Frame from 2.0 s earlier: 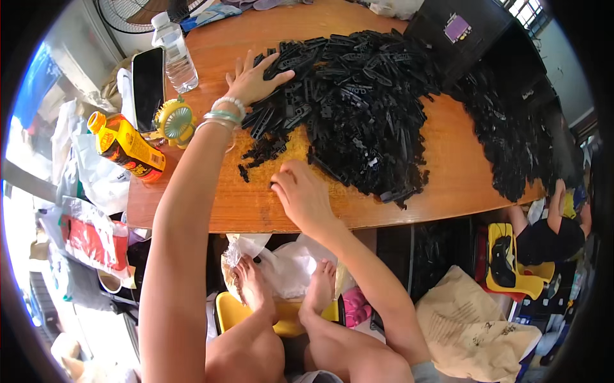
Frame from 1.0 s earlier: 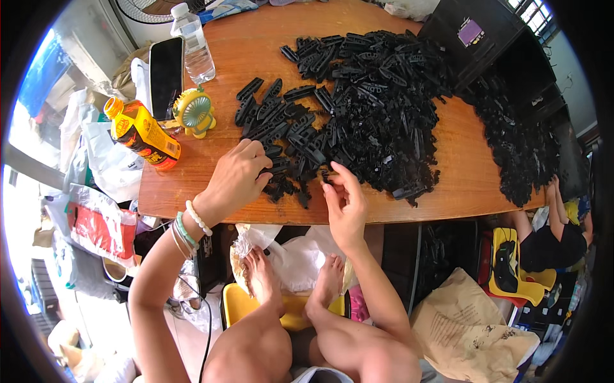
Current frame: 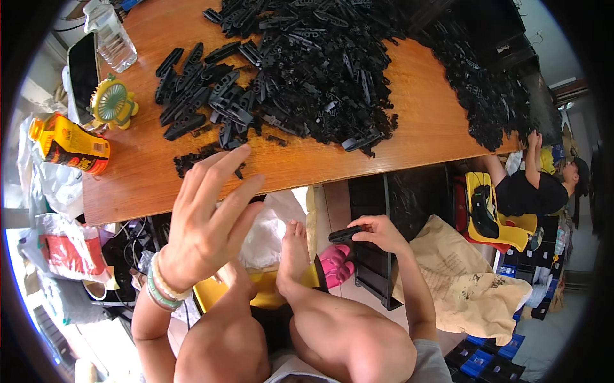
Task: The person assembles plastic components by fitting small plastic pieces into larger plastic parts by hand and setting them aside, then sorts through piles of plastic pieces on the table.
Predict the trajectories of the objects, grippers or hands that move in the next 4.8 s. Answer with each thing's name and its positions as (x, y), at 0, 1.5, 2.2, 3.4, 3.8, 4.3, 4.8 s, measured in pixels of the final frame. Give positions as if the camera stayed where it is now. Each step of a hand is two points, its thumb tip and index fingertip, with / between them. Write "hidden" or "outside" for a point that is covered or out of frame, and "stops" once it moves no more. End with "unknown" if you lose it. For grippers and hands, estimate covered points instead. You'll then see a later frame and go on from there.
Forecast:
black oblong plastic housing: hidden (237, 209) (247, 218) hidden hidden hidden hidden
black oblong plastic housing: (230, 110) (230, 110) (230, 110) (234, 109) (208, 173) (230, 201) (251, 225)
small black plastic insert: (276, 141) (261, 161) (244, 220) hidden hidden hidden hidden
small black plastic insert: hidden (237, 167) (237, 167) (237, 168) (256, 172) (233, 202) hidden
left hand: (251, 206)/(254, 177) (242, 220)/(232, 203) (254, 226)/(247, 207) (217, 112)/(223, 93) (205, 190)/(198, 168) (233, 212)/(232, 193) (216, 198)/(215, 184)
right hand: (352, 236)/(347, 227) (286, 166)/(284, 156) (273, 217)/(269, 207) (242, 179)/(253, 169) (269, 178)/(269, 167) (254, 204)/(250, 192) (260, 232)/(259, 214)

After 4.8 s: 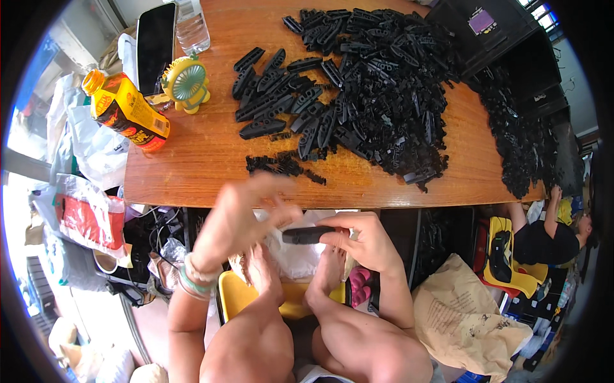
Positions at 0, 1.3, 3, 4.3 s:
black oblong plastic housing: (262, 128) (311, 214) hidden hidden
black oblong plastic housing: hidden (276, 108) (274, 114) (302, 201)
small black plastic insert: (316, 177) (320, 209) hidden hidden
small black plastic insert: hidden hidden (331, 165) (313, 199)
left hand: (287, 203)/(287, 189) (317, 225)/(298, 182) (268, 127)/(263, 117) (307, 207)/(308, 189)
right hand: (320, 243)/(320, 226) (332, 209)/(327, 205) (327, 174)/(334, 168) (329, 208)/(326, 196)

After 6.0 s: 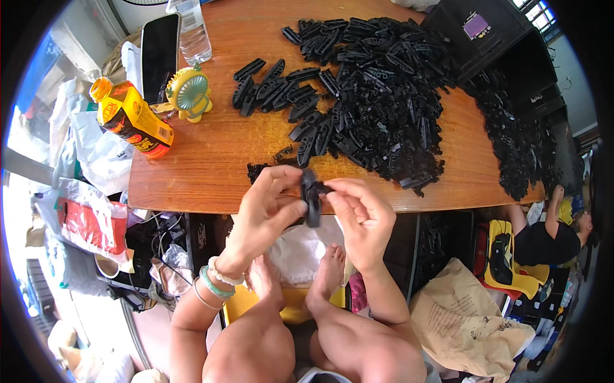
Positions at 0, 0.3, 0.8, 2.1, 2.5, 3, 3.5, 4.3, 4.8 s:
black oblong plastic housing: (310, 198) (301, 205) (312, 213) hidden hidden hidden hidden hidden hidden
black oblong plastic housing: (306, 147) (306, 147) (306, 147) (318, 183) (316, 198) (316, 202) (319, 205) (318, 208) (327, 215)
small black plastic insert: (323, 189) (313, 204) hidden hidden hidden hidden hidden hidden hidden
small black plastic insert: hidden hidden hidden (335, 172) (325, 196) (329, 201) (333, 205) hidden hidden
left hand: (307, 206)/(300, 174) (306, 215)/(302, 195) (312, 216)/(310, 200) (322, 194)/(306, 173) (319, 210)/(300, 182) (318, 212)/(295, 190) (322, 213)/(299, 194) (316, 216)/(300, 195) (326, 225)/(311, 201)
right hand: (330, 195)/(330, 183) (326, 207)/(325, 199) (327, 224)/(328, 208) (341, 178)/(338, 171) (332, 194)/(330, 193) (337, 199)/(339, 197) (343, 200)/(343, 198) (329, 219)/(331, 198) (337, 229)/(337, 209)

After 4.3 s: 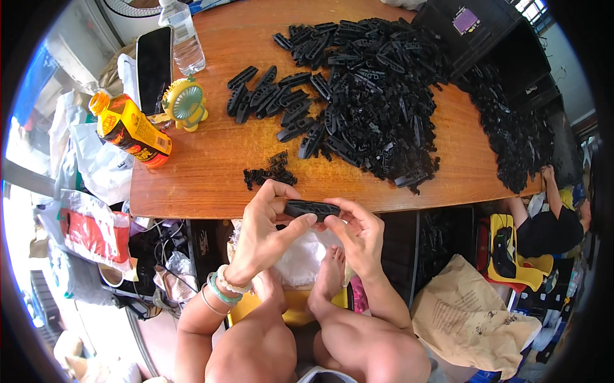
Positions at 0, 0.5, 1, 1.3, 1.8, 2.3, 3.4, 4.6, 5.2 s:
black oblong plastic housing: (311, 141) (311, 141) (311, 141) (310, 136) (315, 191) (310, 196) hidden hidden hidden
black oblong plastic housing: (296, 129) (296, 129) (296, 129) (296, 129) (296, 129) (296, 129) (289, 133) (301, 205) (307, 211)
small black plastic insert: hidden hidden hidden (346, 155) (328, 193) hidden hidden hidden hidden
small black plastic insert: hidden hidden hidden hidden hidden hidden (311, 152) (314, 204) hidden
left hand: (311, 218)/(294, 198) (321, 227)/(305, 204) (312, 152)/(296, 141) (303, 151)/(295, 137) (317, 202)/(313, 184) (316, 207)/(313, 192) (283, 144)/(272, 131) (309, 216)/(295, 194) (314, 221)/(302, 202)
right hand: (325, 221)/(325, 200) (333, 230)/(332, 211) (343, 155)/(346, 145) (343, 154)/(348, 147) (336, 195)/(339, 186) (330, 203)/(334, 190) (312, 156)/(312, 149) (325, 208)/(325, 197) (324, 216)/(324, 197)

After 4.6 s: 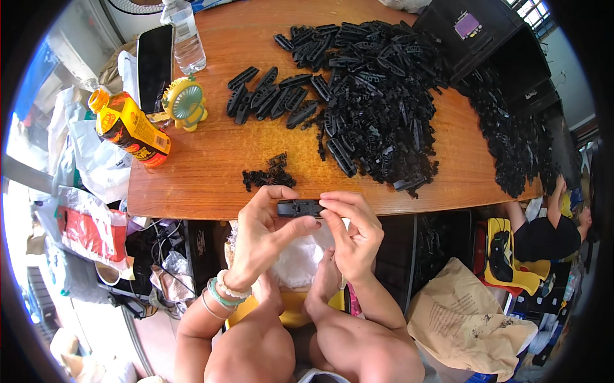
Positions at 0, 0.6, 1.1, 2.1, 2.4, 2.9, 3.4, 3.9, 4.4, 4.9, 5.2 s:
black oblong plastic housing: (300, 208) (307, 213) (309, 262) hidden hidden hidden hidden hidden hidden hidden hidden
black oblong plastic housing: (302, 114) (302, 114) (302, 114) (306, 192) (316, 204) (313, 219) (315, 220) hidden hidden hidden hidden
black oblong plastic housing: hidden hidden hidden hidden hidden hidden hidden hidden (251, 137) (266, 126) (318, 181)
bunch of black plastic housings: hidden hidden (261, 99) (261, 99) (261, 99) (261, 99) (261, 99) (256, 92) (255, 138) (247, 135) (243, 133)
small black plastic insert: hidden hidden hidden (348, 197) (329, 200) (321, 219) hidden hidden hidden hidden hidden
small black plastic insert: hidden hidden hidden hidden hidden hidden hidden hidden hidden (334, 166) (348, 182)
left hand: (308, 218)/(295, 196) (314, 223)/(302, 204) (302, 167)/(285, 157) (300, 205)/(296, 184) (311, 218)/(306, 200) (317, 229)/(301, 201) (311, 226)/(301, 208) (265, 100)/(260, 78) (261, 147)/(255, 123) (257, 141)/(258, 131) (304, 196)/(301, 185)
right hand: (324, 211)/(325, 200) (323, 219)/(323, 200) (316, 255)/(312, 246) (356, 207)/(359, 198) (337, 207)/(336, 198) (333, 221)/(333, 214) (329, 224)/(333, 204) (316, 218)/(315, 206) (319, 135)/(315, 125) (343, 173)/(342, 162) (356, 185)/(349, 175)

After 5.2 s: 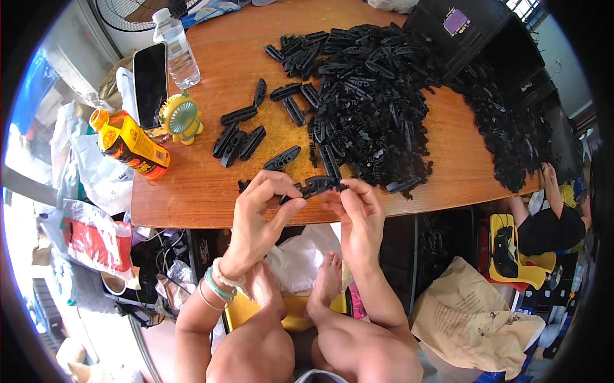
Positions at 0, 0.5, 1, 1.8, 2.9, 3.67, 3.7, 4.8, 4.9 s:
black oblong plastic housing: (309, 188) (304, 207) (311, 221) (304, 223) hidden hidden hidden hidden hidden
black oblong plastic housing: (282, 158) (282, 158) (282, 158) (282, 158) (267, 172) (291, 209) (289, 210) (295, 223) (293, 223)
small black plastic insert: (339, 187) (313, 209) (320, 218) hidden hidden hidden hidden hidden hidden
small black plastic insert: hidden hidden hidden hidden (311, 160) (304, 206) (303, 207) (310, 221) (301, 217)
left hand: (296, 202)/(292, 192) (304, 223)/(297, 203) (312, 234)/(295, 196) (301, 233)/(284, 222) (254, 173)/(262, 163) (294, 220)/(286, 200) (293, 219)/(286, 200) (295, 233)/(287, 213) (295, 233)/(286, 215)
right hand: (346, 190)/(340, 180) (327, 215)/(329, 201) (328, 221)/(326, 212) (319, 231)/(320, 213) (314, 160)/(313, 155) (309, 208)/(308, 199) (309, 208)/(309, 200) (316, 221)/(319, 216) (313, 222)/(315, 217)

